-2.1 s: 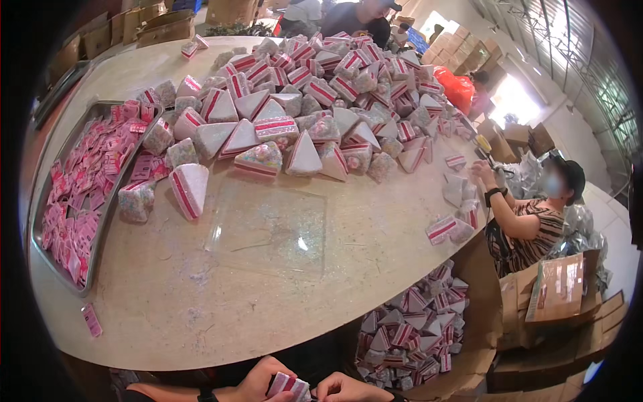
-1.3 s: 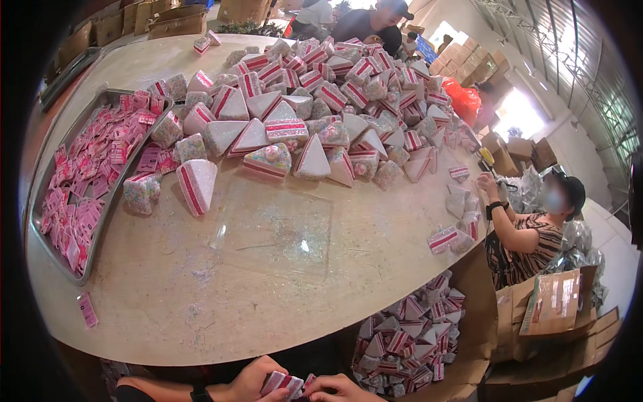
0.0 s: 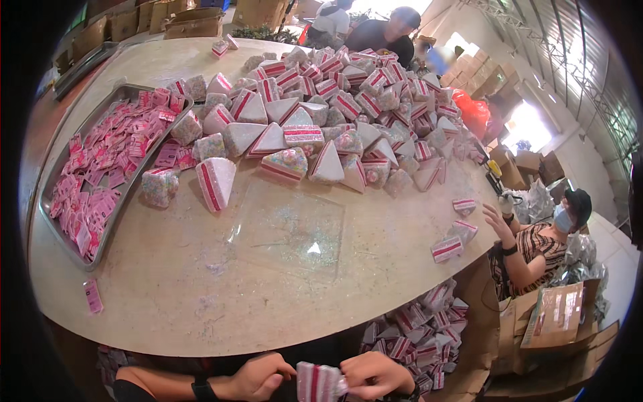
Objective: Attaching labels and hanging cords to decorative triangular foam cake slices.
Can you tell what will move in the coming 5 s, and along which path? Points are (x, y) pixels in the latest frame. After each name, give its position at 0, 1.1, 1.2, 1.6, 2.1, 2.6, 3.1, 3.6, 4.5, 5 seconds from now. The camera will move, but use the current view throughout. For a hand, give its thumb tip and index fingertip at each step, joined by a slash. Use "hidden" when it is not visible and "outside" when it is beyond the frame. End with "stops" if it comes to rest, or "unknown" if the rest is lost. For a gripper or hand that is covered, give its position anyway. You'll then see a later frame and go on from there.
pink-striped foam cake slice: (215, 182) (215, 182) (215, 182) (215, 182) (215, 182) (215, 182) (215, 182) (221, 176) (218, 171) (299, 271)
left hand: (285, 377)/(292, 367) (289, 387)/(296, 379) (289, 386)/(296, 378) (290, 382)/(297, 374) (289, 379)/(296, 372) (293, 381)/(296, 377) (300, 383)/(301, 375) (218, 199)/(206, 166) (212, 208)/(214, 188) (263, 291)/(271, 279)

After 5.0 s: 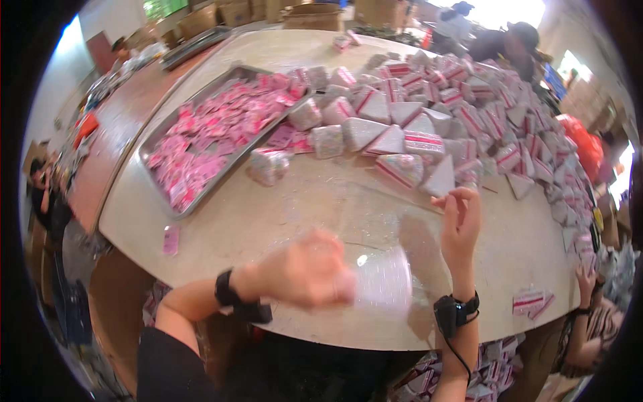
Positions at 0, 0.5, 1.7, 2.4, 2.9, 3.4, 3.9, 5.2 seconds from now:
pink-striped foam cake slice: (382, 281) (375, 308) stops
pink label with cord: hidden hidden hidden hidden hidden (394, 202) (376, 222) (402, 225)
pink label with cord: hidden hidden hidden hidden (285, 137) (326, 160) (322, 157) (322, 157)
left hand: (340, 290)/(351, 281) (311, 216)/(308, 191) (274, 153)/(276, 143) (288, 142)/(292, 127) (278, 149)/(287, 115) (341, 147)/(344, 129) (363, 238)/(370, 225) (374, 234)/(386, 232)
right hand: (447, 199)/(448, 196) (450, 200)/(451, 193) (425, 212)/(425, 205) (393, 207)/(393, 202) (385, 197)/(383, 181) (416, 184)/(410, 179) (382, 235)/(378, 227) (416, 233)/(406, 218)

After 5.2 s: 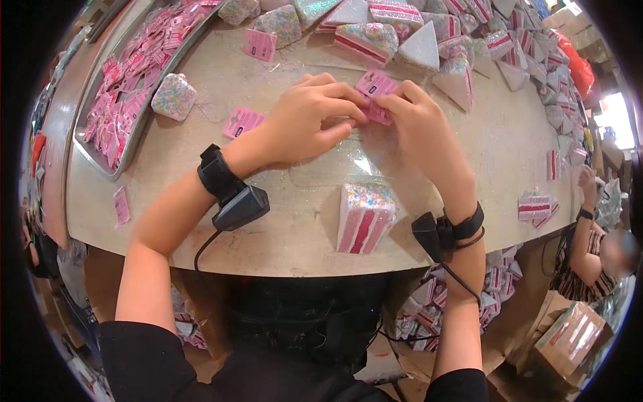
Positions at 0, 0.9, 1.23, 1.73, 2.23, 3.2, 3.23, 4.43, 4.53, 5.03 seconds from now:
pink label with cord: (379, 111) (362, 120) (355, 123) (366, 125) (390, 110) (386, 147) (384, 146) (389, 159) (391, 158) (383, 158)
pink label with cord: (376, 84) hidden hidden hidden hidden hidden hidden (392, 95) stops
left hand: (344, 125)/(360, 121) (344, 113)/(362, 85) (352, 130)/(351, 106) (367, 128)/(369, 101) (357, 104)/(360, 95) (340, 103)/(346, 102) (341, 103)/(346, 102) (344, 129)/(366, 97) (352, 131)/(369, 97) (351, 124)/(362, 85)
right hand: (397, 119)/(382, 102) (378, 83)/(377, 62) (397, 103)/(389, 89) (381, 125)/(377, 116) (378, 118)/(371, 106) (367, 112)/(358, 106) (367, 112)/(358, 107) (379, 125)/(376, 124) (378, 120)/(383, 124) (377, 113)/(365, 109)

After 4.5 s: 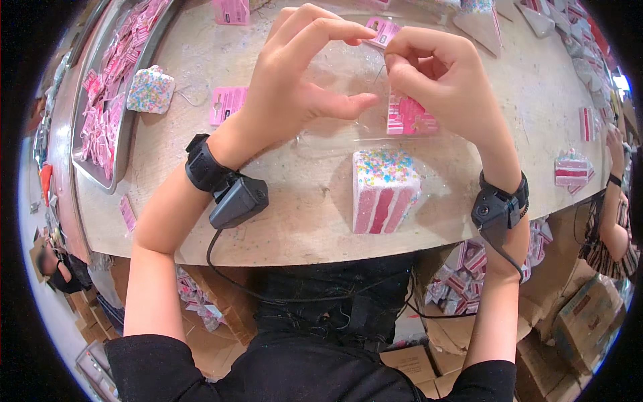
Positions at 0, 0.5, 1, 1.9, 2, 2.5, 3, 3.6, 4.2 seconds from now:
pink-striped foam cake slice: (384, 190) (384, 190) (384, 190) (384, 190) (384, 190) (384, 190) (389, 218) (347, 91) (356, 97)
pink label with cord: (411, 114) (400, 114) (405, 125) (395, 130) (386, 125) (382, 132) (469, 73) (449, 176) (424, 181)
left hand: (358, 84)/(373, 41) (356, 77)/(361, 27) (353, 76)/(376, 36) (351, 73)/(339, 66) (342, 77)/(328, 67) (356, 86)/(357, 91) (385, 218)/(418, 182) (369, 147)/(379, 172) (408, 157)/(372, 151)
right hand: (389, 68)/(395, 73) (385, 59)/(370, 57) (389, 73)/(379, 79) (381, 76)/(374, 59) (371, 74)/(359, 54) (374, 100)/(378, 75) (481, 22)/(474, 26) (453, 116)/(473, 118) (433, 118)/(456, 110)

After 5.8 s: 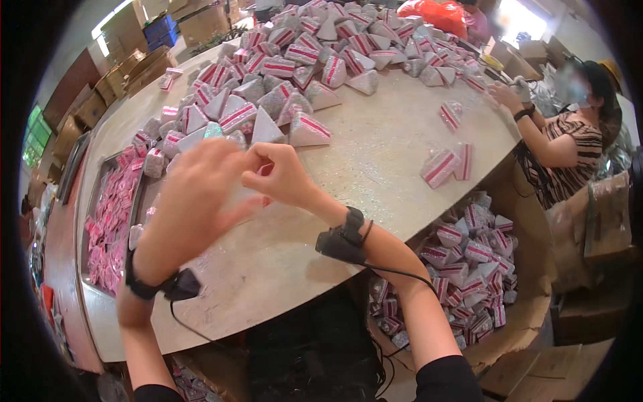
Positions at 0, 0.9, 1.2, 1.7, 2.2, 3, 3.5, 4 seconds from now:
foam cake slice with peppermint topper: (439, 168) (283, 274) (248, 328) (254, 337) (252, 333) (248, 325) (260, 323) (259, 322)
pink label with cord: (266, 173) (366, 144) (312, 325) (283, 330) (282, 322) (283, 326) (294, 321) hidden
left hand: (254, 204)/(249, 170) (257, 245)/(311, 197) (229, 302)/(279, 300) (239, 321)/(278, 320) (236, 326)/(271, 305) (250, 332)/(239, 301) (259, 332)/(251, 301) (260, 331)/(253, 296)
right hand: (244, 171)/(246, 169) (413, 110)/(406, 110) (329, 304)/(324, 304) (287, 333)/(285, 338) (289, 328)/(283, 329) (287, 334)/(279, 322) (295, 326)/(286, 311) (299, 329)/(296, 322)

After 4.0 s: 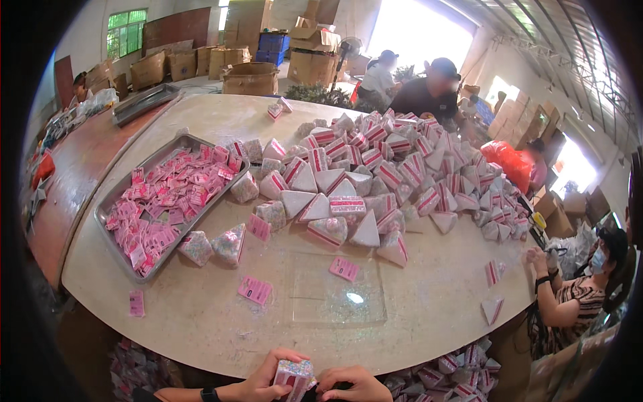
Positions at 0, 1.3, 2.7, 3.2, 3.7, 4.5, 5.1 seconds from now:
foam cake slice with peppermint topper: (492, 311) (491, 305) (292, 349) stops
pink label with cord: (255, 289) (255, 289) (255, 289) (240, 287) (331, 254) (336, 261) (338, 262)
left hand: (291, 387)/(296, 357) (220, 396)/(222, 372) (238, 307)/(241, 276) (238, 297)/(240, 275) (334, 268)/(345, 245) (342, 263)/(355, 242) (345, 249)/(343, 244)
right hand: (321, 396)/(320, 390) (482, 309)/(499, 298) (349, 299)/(353, 294) (339, 290)/(338, 284) (361, 254)/(355, 248) (357, 249)/(354, 243) (357, 253)/(348, 246)

